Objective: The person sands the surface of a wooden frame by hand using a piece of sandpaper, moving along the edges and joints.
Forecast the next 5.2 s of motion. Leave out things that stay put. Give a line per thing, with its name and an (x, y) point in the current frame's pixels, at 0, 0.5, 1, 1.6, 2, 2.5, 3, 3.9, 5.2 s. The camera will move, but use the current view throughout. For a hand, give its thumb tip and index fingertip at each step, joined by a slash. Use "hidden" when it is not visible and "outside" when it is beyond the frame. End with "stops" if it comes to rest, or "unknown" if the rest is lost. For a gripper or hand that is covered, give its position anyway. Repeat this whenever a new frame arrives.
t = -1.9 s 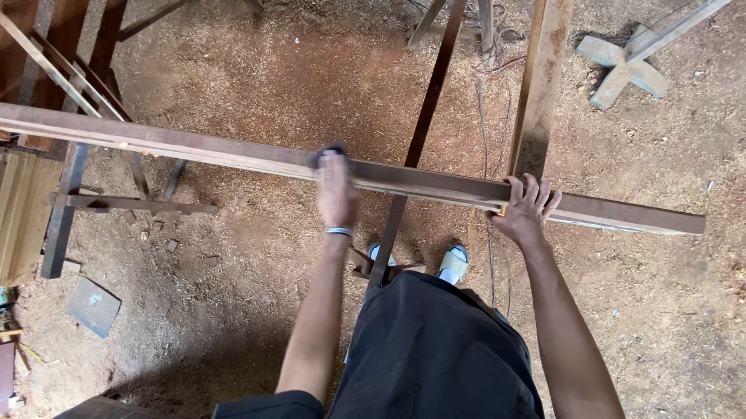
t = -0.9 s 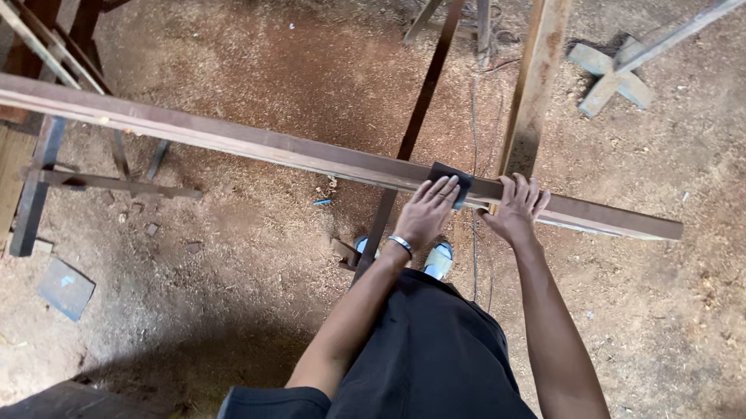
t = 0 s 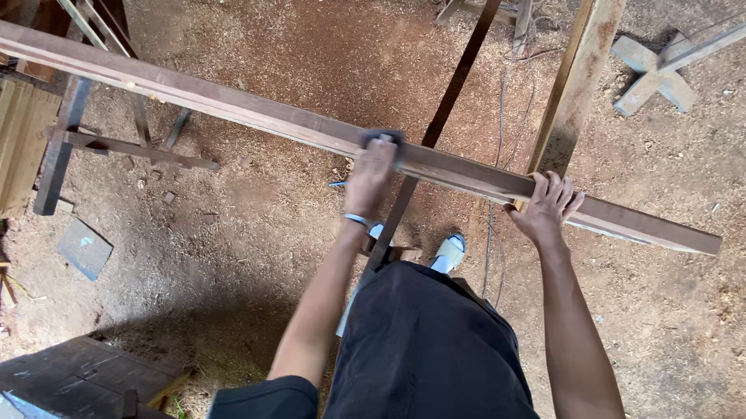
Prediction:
dark sandpaper piece: (381, 143) (466, 181) (367, 170) (467, 181) (467, 184) (483, 158) (422, 160) (493, 186) (454, 174)
left hand: (389, 166)/(391, 143) (449, 199)/(473, 181) (366, 186)/(375, 173) (455, 203)/(466, 186) (429, 180)/(434, 178) (370, 154)/(365, 120) (375, 154)/(364, 123) (386, 160)/(363, 127) (378, 160)/(361, 132)
right hand: (503, 208)/(534, 178) (504, 208)/(537, 178) (504, 210)/(537, 181) (500, 207)/(529, 175) (469, 200)/(471, 183) (462, 183)/(479, 163) (424, 172)/(416, 142) (492, 203)/(478, 168) (438, 183)/(446, 159)

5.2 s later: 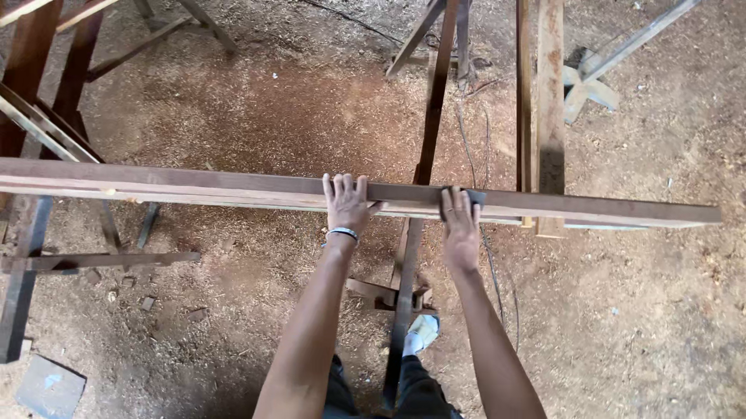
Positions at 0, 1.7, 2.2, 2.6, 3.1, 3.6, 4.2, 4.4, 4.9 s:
dark sandpaper piece: (463, 203) (393, 191) (458, 197) (424, 196) (403, 184) (331, 178) (345, 185) (327, 194) (335, 173)
left hand: (384, 207)/(361, 186) (258, 201)/(241, 175) (262, 204)/(245, 179) (268, 205)/(249, 179) (275, 202)/(258, 185) (261, 202)/(248, 184) (252, 197)/(242, 183) (250, 176)/(242, 188) (233, 162)/(224, 182)
right hand: (451, 215)/(451, 191) (394, 206)/(397, 183) (432, 206)/(432, 181) (407, 212)/(398, 186) (384, 192)/(382, 179) (315, 187)/(314, 183) (336, 199)/(324, 175) (335, 199)/(328, 185) (341, 191)/(327, 169)

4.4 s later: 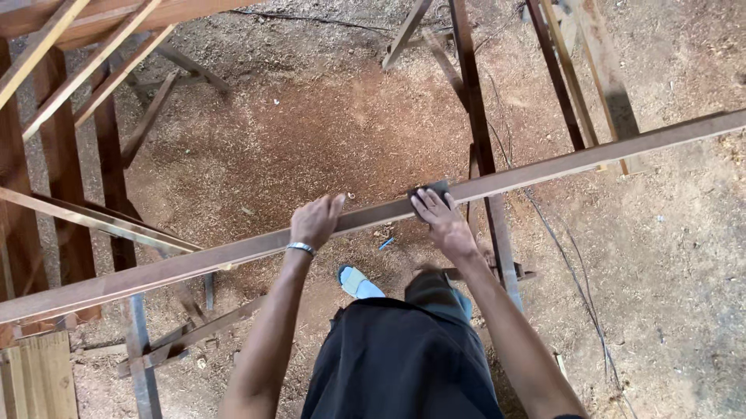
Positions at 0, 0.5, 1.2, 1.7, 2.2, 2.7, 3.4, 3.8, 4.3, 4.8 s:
dark sandpaper piece: (430, 199) (431, 177) (434, 198) (437, 202) (494, 178) (507, 179) (442, 202) (439, 190) (506, 163) (445, 196)
left hand: (346, 201)/(333, 214) (324, 192)/(314, 213) (319, 200)/(317, 214) (322, 200)/(319, 218) (325, 201)/(321, 217) (324, 200)/(320, 218) (324, 200)/(320, 214) (325, 194)/(321, 209) (320, 197)/(319, 213) (315, 200)/(315, 214)
right hand: (439, 202)/(428, 190) (440, 192)/(423, 174) (439, 211)/(428, 195) (432, 229)/(422, 208) (485, 195)/(473, 177) (500, 202)/(485, 181) (455, 209)/(443, 187) (446, 200)/(440, 179) (509, 174)/(500, 153) (460, 207)/(441, 193)

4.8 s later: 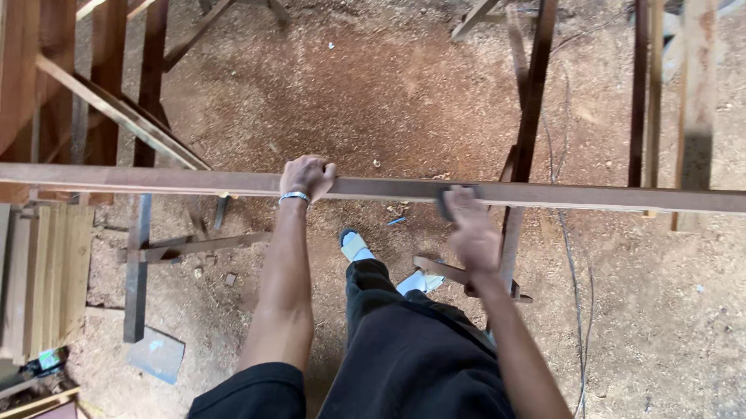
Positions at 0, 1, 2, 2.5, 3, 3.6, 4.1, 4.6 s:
dark sandpaper piece: (458, 200) (476, 186) (450, 207) (486, 205) (571, 199) (579, 188) (434, 185) (418, 177)
right hand: (470, 217)/(455, 196) (472, 212)/(463, 181) (458, 219)/(438, 203) (494, 223)/(477, 201) (537, 209)/(561, 187) (558, 203)/(549, 173) (436, 197)/(423, 179) (433, 190)/(412, 178)

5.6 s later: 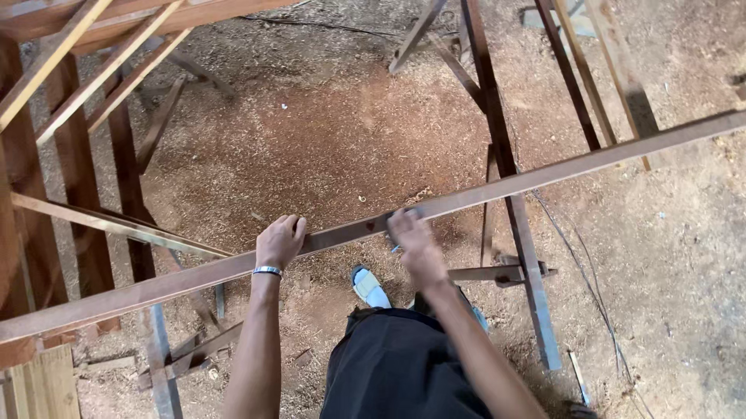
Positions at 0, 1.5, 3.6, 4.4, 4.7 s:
dark sandpaper piece: (403, 226) (471, 202) (428, 218) (408, 213) (500, 190)
right hand: (418, 235)/(394, 212) (441, 241)/(451, 208) (417, 231)/(420, 209) (407, 214)/(402, 206) (477, 184)/(478, 186)

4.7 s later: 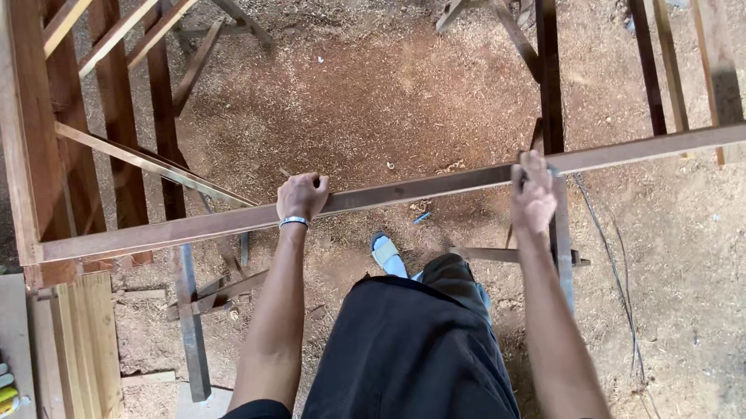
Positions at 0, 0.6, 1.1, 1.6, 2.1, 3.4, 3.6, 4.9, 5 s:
dark sandpaper piece: (533, 173) (529, 168) (426, 188) (366, 200) (502, 180) (540, 172) (594, 166) (413, 197) (421, 194)
left hand: (321, 177)/(319, 196) (320, 179)/(318, 192) (320, 177)/(317, 190) (321, 179)/(316, 195) (322, 180)/(318, 195) (319, 181)/(317, 200) (321, 184)/(317, 202) (296, 182)/(297, 190) (265, 189)/(263, 200)
right hand: (508, 164)/(509, 167) (501, 155)/(511, 178) (436, 204)/(423, 193) (365, 221)/(360, 204) (472, 186)/(479, 167) (518, 169)/(522, 167) (562, 164)/(570, 151) (394, 206)/(397, 189) (399, 200)/(406, 184)

